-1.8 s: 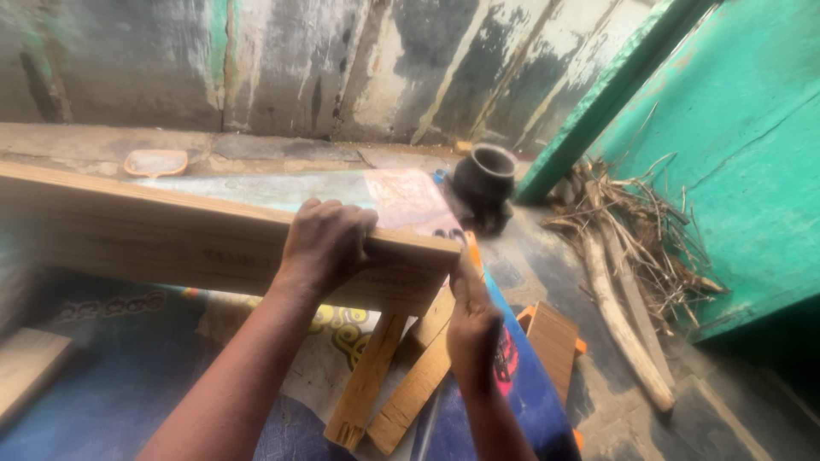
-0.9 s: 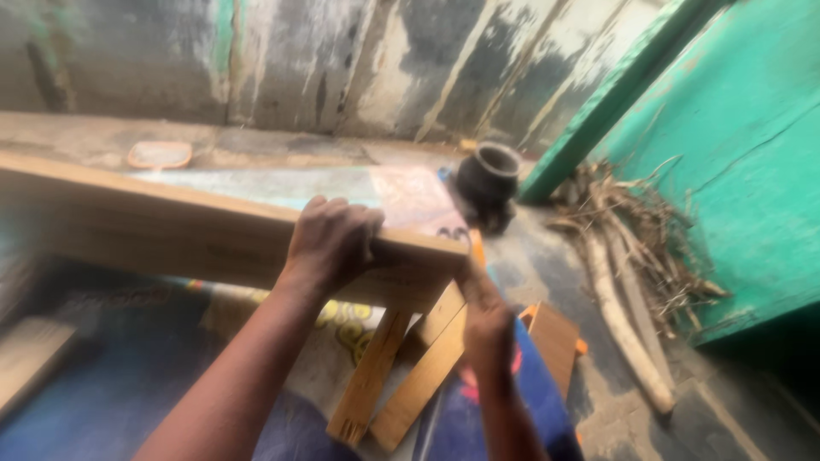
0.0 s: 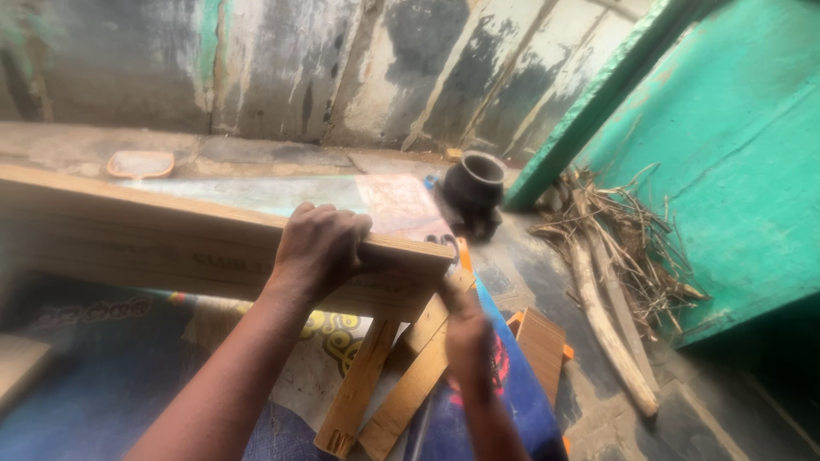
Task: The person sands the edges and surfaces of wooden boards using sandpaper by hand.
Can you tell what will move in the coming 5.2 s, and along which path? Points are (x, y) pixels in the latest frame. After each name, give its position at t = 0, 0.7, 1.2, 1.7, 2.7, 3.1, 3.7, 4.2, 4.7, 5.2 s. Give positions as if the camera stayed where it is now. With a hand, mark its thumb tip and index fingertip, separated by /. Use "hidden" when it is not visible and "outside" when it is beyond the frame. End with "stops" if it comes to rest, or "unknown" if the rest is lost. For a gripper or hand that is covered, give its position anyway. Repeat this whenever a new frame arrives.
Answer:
long printed plywood board: (211, 246) (216, 255) (225, 277) (238, 295) (224, 299) (230, 290) stops
small piece of sandpaper: (450, 284) (448, 312) (464, 307) (472, 307) (430, 343) (428, 365) (428, 344) (421, 398) (424, 407) hidden
left hand: (380, 249)/(355, 241) (365, 242)/(348, 252) (369, 274)/(340, 269) (403, 299)/(364, 294) (320, 301)/(310, 273) stops
right hand: (446, 298)/(442, 277) (452, 320)/(445, 298) (477, 316)/(466, 299) (484, 316)/(473, 299) (437, 358)/(430, 347) (430, 383)/(423, 374) (445, 358)/(425, 345) (422, 411)/(420, 406) (428, 407)/(430, 404) (421, 406)/(427, 406)

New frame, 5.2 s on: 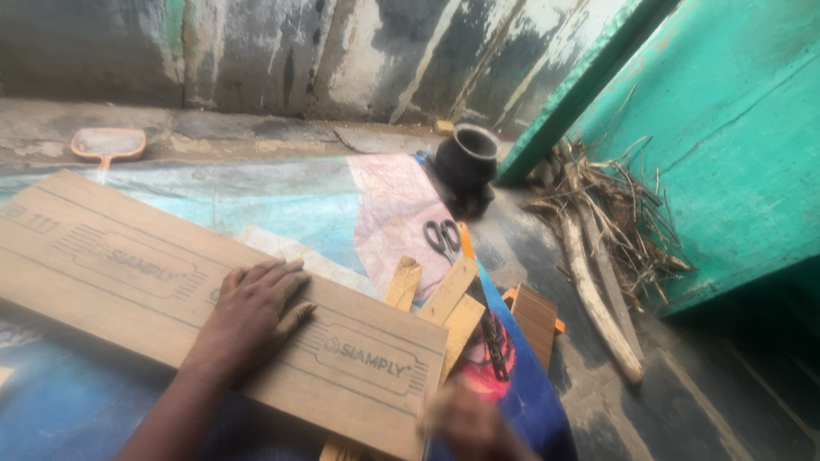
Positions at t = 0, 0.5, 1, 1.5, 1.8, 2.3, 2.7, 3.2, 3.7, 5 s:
small piece of sandpaper: hidden hidden hidden (433, 348) (403, 438) (393, 439) hidden hidden hidden (400, 332)
right hand: (424, 416)/(431, 416) (431, 397)/(430, 397) (439, 383)/(437, 383) (432, 359)/(431, 358) (411, 440)/(409, 440) (402, 442)/(403, 447) (403, 421)/(398, 418) (409, 418)/(410, 418) (414, 375)/(414, 374) (391, 349)/(395, 348)

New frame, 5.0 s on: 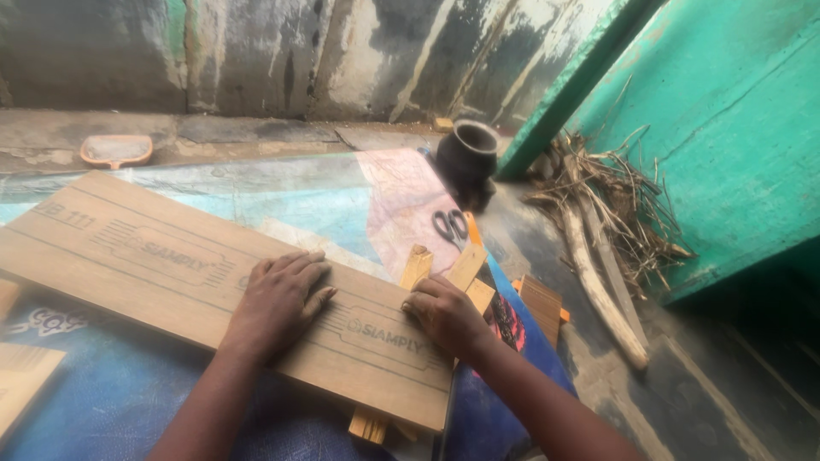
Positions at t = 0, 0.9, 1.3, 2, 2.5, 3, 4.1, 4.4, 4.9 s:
small piece of sandpaper: (410, 310) hidden hidden hidden hidden hidden hidden (381, 309) hidden
right hand: (402, 326)/(406, 325) (390, 338)/(394, 335) (388, 317)/(394, 318) (372, 332)/(371, 330) (360, 318)/(366, 319) (344, 354)/(346, 358) (371, 327)/(379, 331) (381, 351)/(382, 348) (381, 369)/(385, 364)

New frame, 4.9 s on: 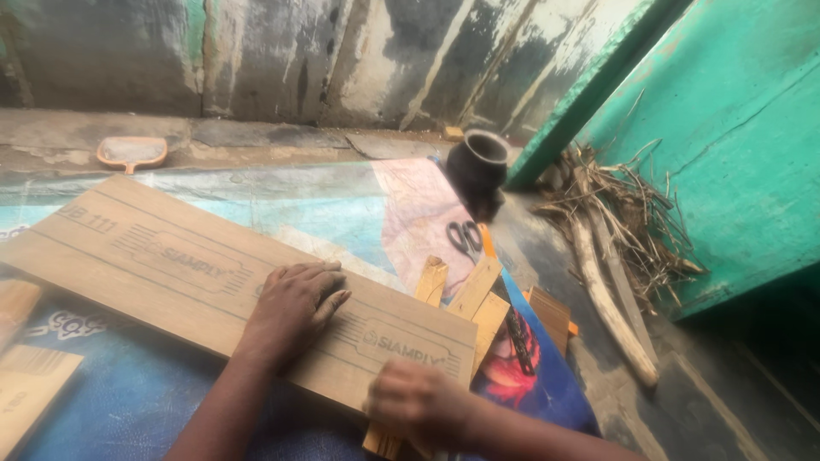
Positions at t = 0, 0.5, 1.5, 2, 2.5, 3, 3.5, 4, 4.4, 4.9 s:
small piece of sandpaper: hidden hidden hidden hidden hidden hidden (357, 277) (400, 320) (395, 333) (418, 386)
left hand: (346, 297)/(339, 282) (345, 299)/(339, 285) (313, 263)/(324, 256) (313, 260)/(323, 252) (312, 258)/(323, 251) (313, 263)/(322, 255) (359, 291)/(360, 274) (398, 343)/(393, 330) (393, 350)/(396, 339) (406, 384)/(404, 375)
right hand: (393, 387)/(397, 381) (396, 363)/(402, 357) (364, 357)/(370, 360) (366, 345)/(372, 348) (353, 373)/(359, 371) (362, 308)/(372, 316) (372, 274)/(370, 270) (380, 280)/(374, 278) stops

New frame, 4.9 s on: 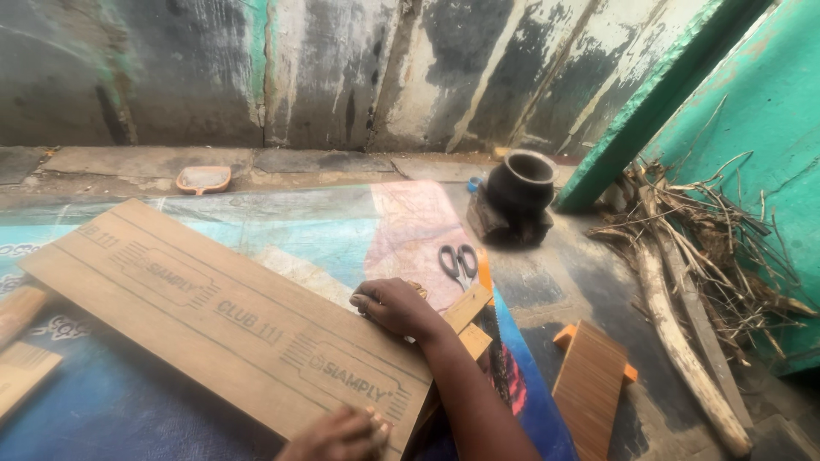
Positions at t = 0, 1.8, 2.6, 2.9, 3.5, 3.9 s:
small piece of sandpaper: (381, 424) (326, 353) (335, 346) hidden hidden hidden
left hand: (368, 420)/(368, 410) (339, 398)/(341, 393) (331, 383)/(336, 374) (377, 400)/(374, 386) (382, 393)/(380, 383) (365, 385)/(369, 376)

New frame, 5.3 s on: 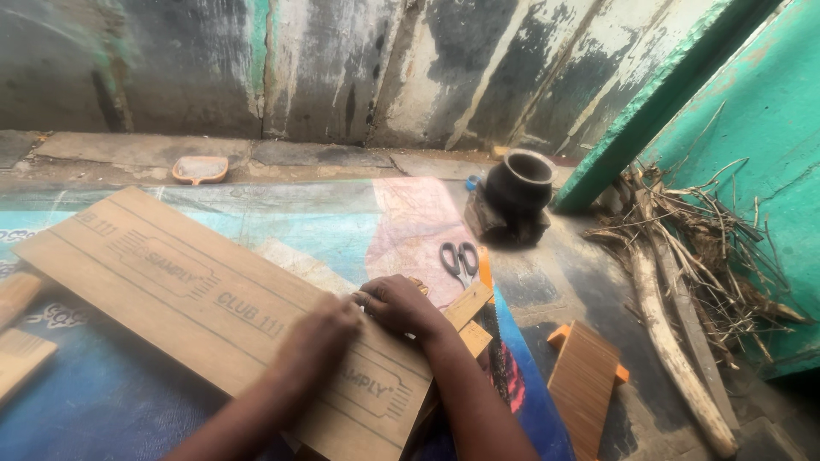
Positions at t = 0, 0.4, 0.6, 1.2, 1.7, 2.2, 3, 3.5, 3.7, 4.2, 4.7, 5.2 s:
small piece of sandpaper: hidden hidden hidden hidden hidden (408, 385) (386, 415) (369, 447) (369, 353) (322, 364) (311, 383) (325, 400)
left hand: (345, 336)/(351, 331) (364, 348)/(361, 348) (374, 360)/(377, 356) (388, 354)/(395, 350) (401, 414)/(409, 398) (399, 412)/(399, 402) (386, 441)/(385, 428) (370, 442)/(380, 423) (353, 377)/(365, 357) (308, 392)/(321, 365) (318, 412)/(322, 395) (325, 428)/(323, 418)
right hand: (355, 299)/(362, 304) (379, 262)/(372, 268) (375, 260)/(373, 267) (377, 264)/(375, 272) (376, 259)/(373, 267) (376, 261)/(371, 267) (371, 265)/(367, 277) (371, 272)/(367, 280) (371, 272)/(368, 281) (364, 278)/(364, 289) (361, 279)/(363, 291) (359, 282)/(361, 295)

